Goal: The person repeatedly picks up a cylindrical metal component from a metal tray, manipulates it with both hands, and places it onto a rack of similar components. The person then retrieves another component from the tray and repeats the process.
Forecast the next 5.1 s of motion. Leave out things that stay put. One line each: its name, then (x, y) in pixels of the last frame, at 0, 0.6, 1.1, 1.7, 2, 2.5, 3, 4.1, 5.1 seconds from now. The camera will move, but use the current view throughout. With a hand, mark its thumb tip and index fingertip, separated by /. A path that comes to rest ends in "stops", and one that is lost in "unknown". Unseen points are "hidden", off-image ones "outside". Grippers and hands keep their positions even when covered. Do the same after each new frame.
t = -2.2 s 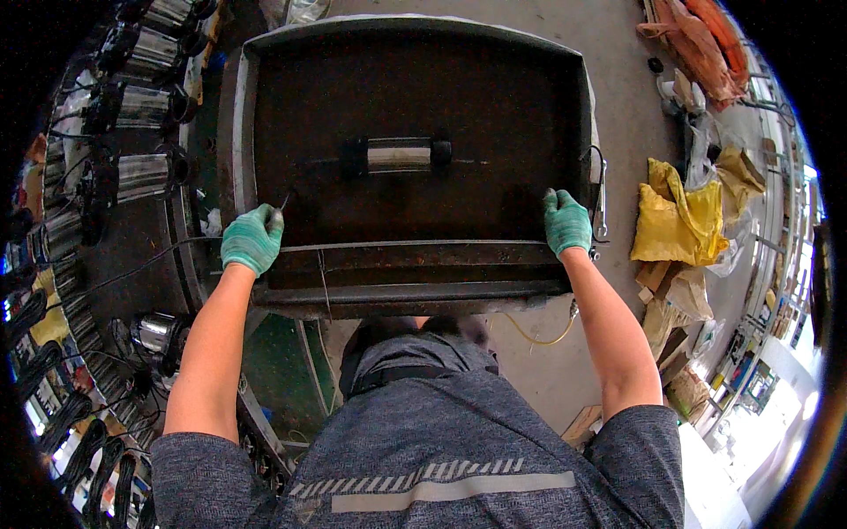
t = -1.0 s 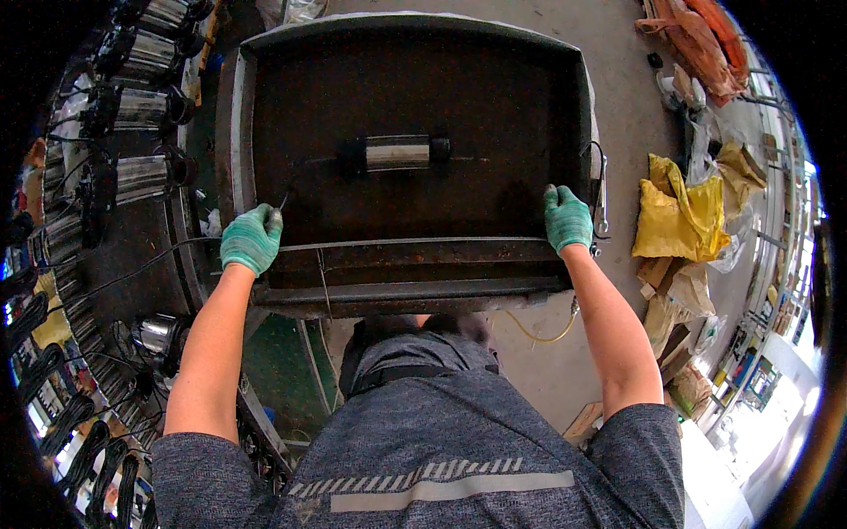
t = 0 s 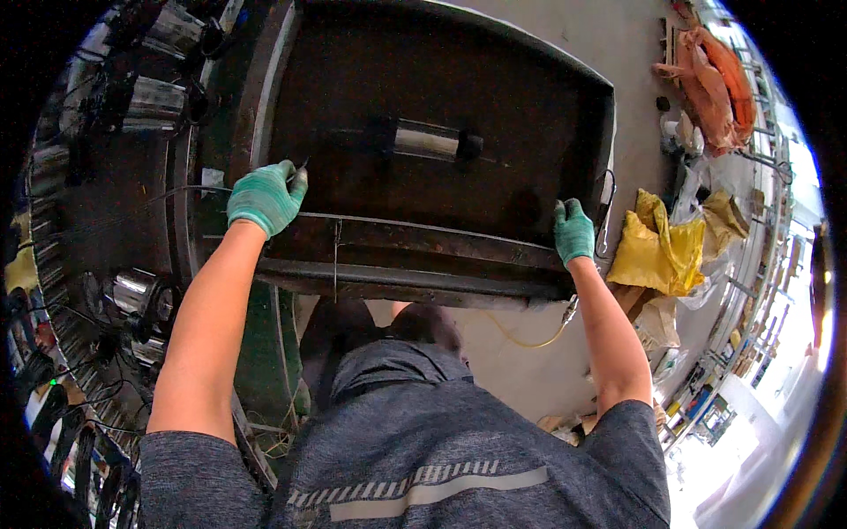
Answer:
steel and black cylindrical pump with cable: (426, 140) (418, 139) (440, 152) (424, 288) (393, 290) (397, 271) (386, 257) stops
metal valve stem fitting: (495, 161) hidden hidden hidden hidden hidden hidden (501, 293) (503, 296)
left hand: (300, 173)/(288, 178) (307, 174)/(292, 179) (307, 166)/(295, 162) (151, 266)/(145, 272) (169, 306)/(162, 301) (268, 270)/(255, 233) (280, 230)/(279, 222) (273, 242)/(278, 229) (276, 245)/(277, 235)
right hand: (556, 200)/(563, 203) (467, 139)/(488, 127) (497, 145)/(514, 116) (510, 261)/(516, 248) (461, 270)/(467, 258) (437, 272)/(459, 242) (430, 246)/(445, 241) stops

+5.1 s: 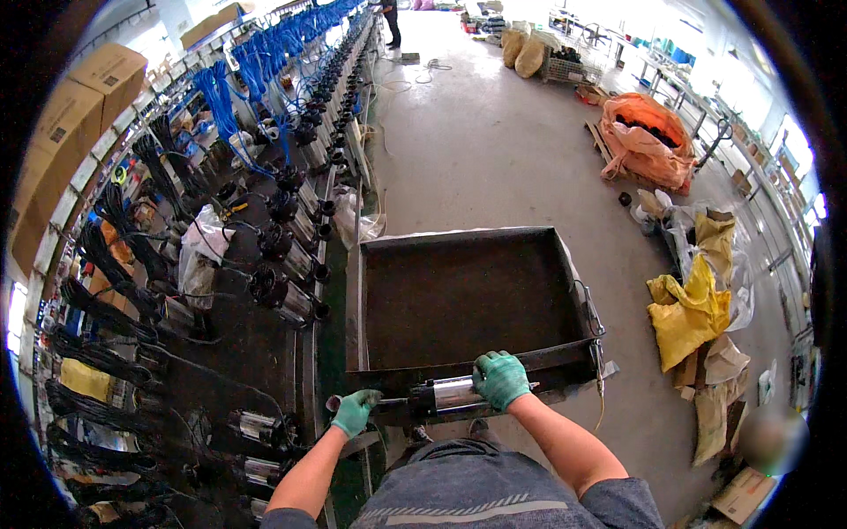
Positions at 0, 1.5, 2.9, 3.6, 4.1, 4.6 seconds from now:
steel and black cylindrical pump with cable: (453, 394) (459, 393) (461, 391) (461, 392) (460, 392) (509, 388)
metal valve stem fitting: (533, 385) (516, 391) (519, 385) (533, 382) (514, 389) (588, 361)
left hand: (378, 399)/(378, 395) (425, 417)/(410, 391) (430, 415)/(411, 388) (349, 415)/(350, 412) (352, 402)/(357, 398) (354, 404)/(366, 424)
right hand: (476, 369)/(482, 368) (520, 396)/(524, 397) (524, 384)/(511, 376) (526, 381)/(519, 372) (521, 399)/(510, 384) (579, 377)/(584, 374)

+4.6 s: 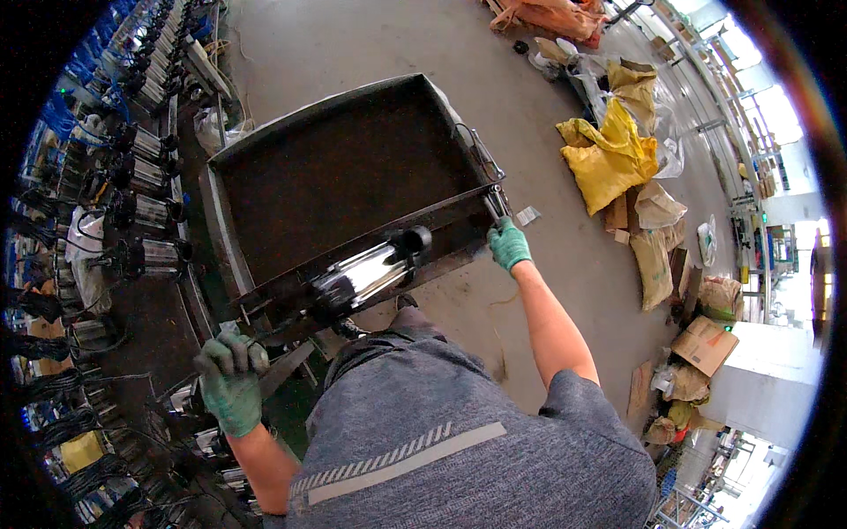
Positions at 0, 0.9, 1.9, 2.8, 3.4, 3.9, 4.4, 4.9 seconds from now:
steel and black cylindrical pump with cable: (368, 274) (404, 240) (347, 277) (257, 305) (169, 350) (168, 357) stops
left hand: (203, 355)/(232, 368) (261, 293)/(295, 311) (176, 334)/(205, 346) (119, 368)/(138, 367) (109, 378)/(118, 376) (142, 371)/(143, 361) (265, 253)/(260, 258) (259, 252)/(256, 270)
right hand: (488, 232)/(493, 227) (446, 223)/(449, 217) (412, 243)/(420, 236) (338, 262)/(322, 251) (182, 341)/(182, 332) (310, 268)/(314, 265) (434, 181)/(435, 178) (418, 180)/(422, 181)

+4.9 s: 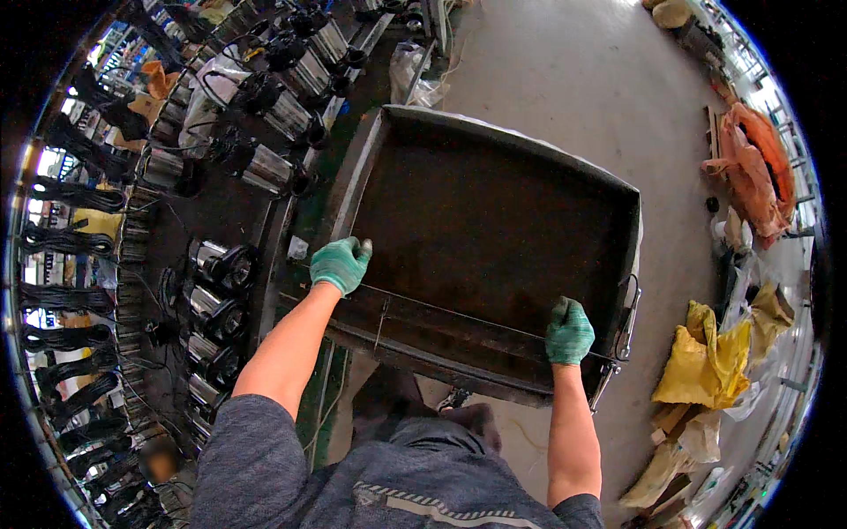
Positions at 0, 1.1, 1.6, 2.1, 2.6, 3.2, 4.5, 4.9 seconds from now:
steel and black cylindrical pump with cable: (265, 167) (265, 167) (265, 167) (265, 167) (265, 167) hidden (479, 196) (464, 185)
large rectangular metal tank cart: (483, 249) (498, 174) (507, 148) (513, 146) (509, 149) (523, 152) (510, 149) (510, 149)
left hand: (369, 240)/(354, 250) (397, 135)/(380, 147) (415, 106)/(399, 120) (420, 107)/(407, 123) (422, 108)/(407, 123) (248, 120)/(241, 122) (386, 163)/(399, 184) (407, 163)/(398, 170)
right hand: (561, 301)/(563, 301) (584, 185)/(586, 199) (594, 151)/(599, 164) (595, 155)/(599, 170) (591, 161)/(596, 171) (590, 161)/(591, 167) (517, 166)/(524, 162) (547, 182)/(557, 182)

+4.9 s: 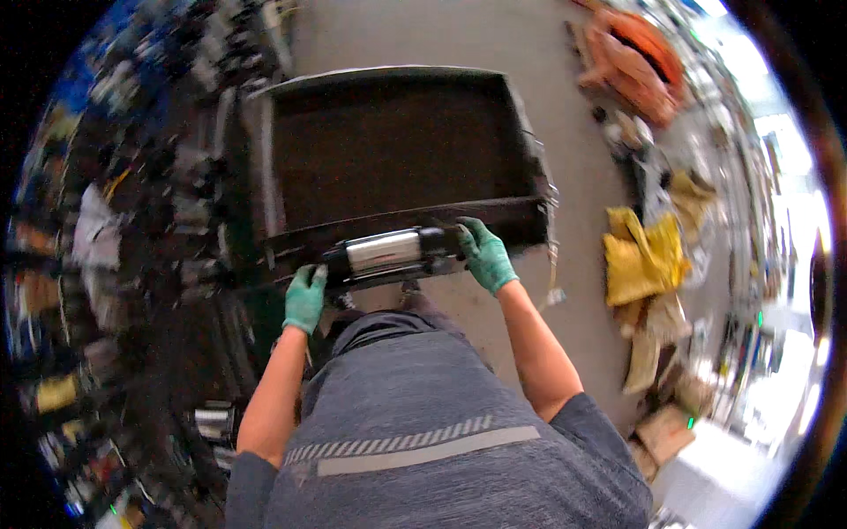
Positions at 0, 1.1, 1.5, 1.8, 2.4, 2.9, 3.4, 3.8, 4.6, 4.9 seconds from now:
steel and black cylindrical pump with cable: (383, 251) (359, 250) (359, 250) (359, 247) (361, 249) (368, 248) (368, 249) (373, 248) stops
metal valve stem fitting: hidden (541, 228) (485, 237) (449, 251) stops
left hand: (328, 265)/(319, 266) (342, 275)/(312, 264) (342, 275)/(312, 262) (343, 271)/(314, 258) (344, 272)/(313, 258) (346, 271)/(316, 258) stops
right hand: (461, 235)/(468, 224) (534, 237)/(542, 243) (497, 246)/(494, 244) (455, 254)/(454, 243) (460, 229)/(447, 234) (449, 230)/(449, 233) (455, 232)/(453, 255) (458, 233)/(449, 232) (456, 231)/(453, 251) (467, 253)/(457, 235)

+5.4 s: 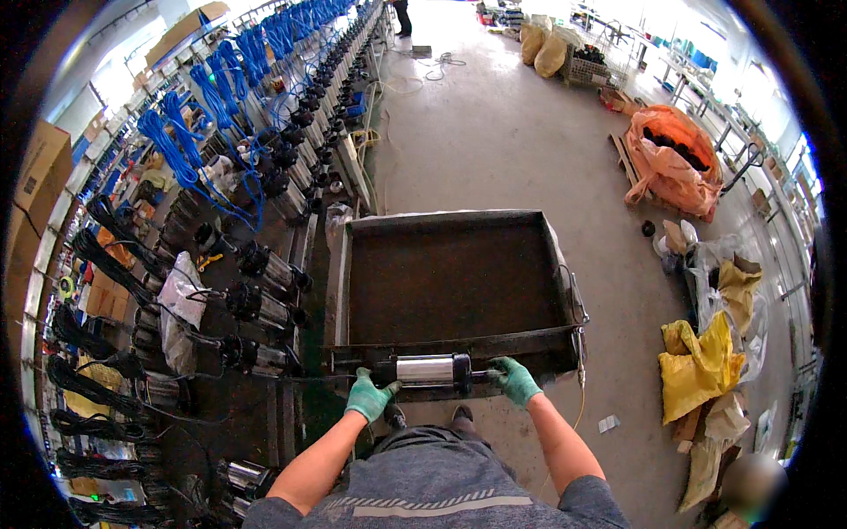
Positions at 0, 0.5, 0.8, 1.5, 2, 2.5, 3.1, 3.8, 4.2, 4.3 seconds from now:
metal air nozzle with yellow hose: (581, 368) (581, 368) (581, 368) (554, 401) (520, 408) (516, 411) (581, 327) (571, 368) stops
left hand: (398, 387)/(369, 372) (388, 386)/(367, 371) (385, 385)/(363, 372) (387, 387)/(363, 373) (391, 386)/(364, 372) (391, 385)/(364, 370) (389, 386)/(365, 371) (353, 371)/(342, 360) (333, 378)/(337, 354) (334, 375)/(342, 354)
right hand: (488, 372)/(488, 362) (485, 369)/(482, 369) (550, 361)/(560, 352) (530, 350)/(531, 347) (508, 361)/(500, 366) (509, 359)/(501, 367) (580, 337)/(582, 336) (445, 350)/(452, 342) (450, 348)/(458, 348) (451, 347)/(458, 348)

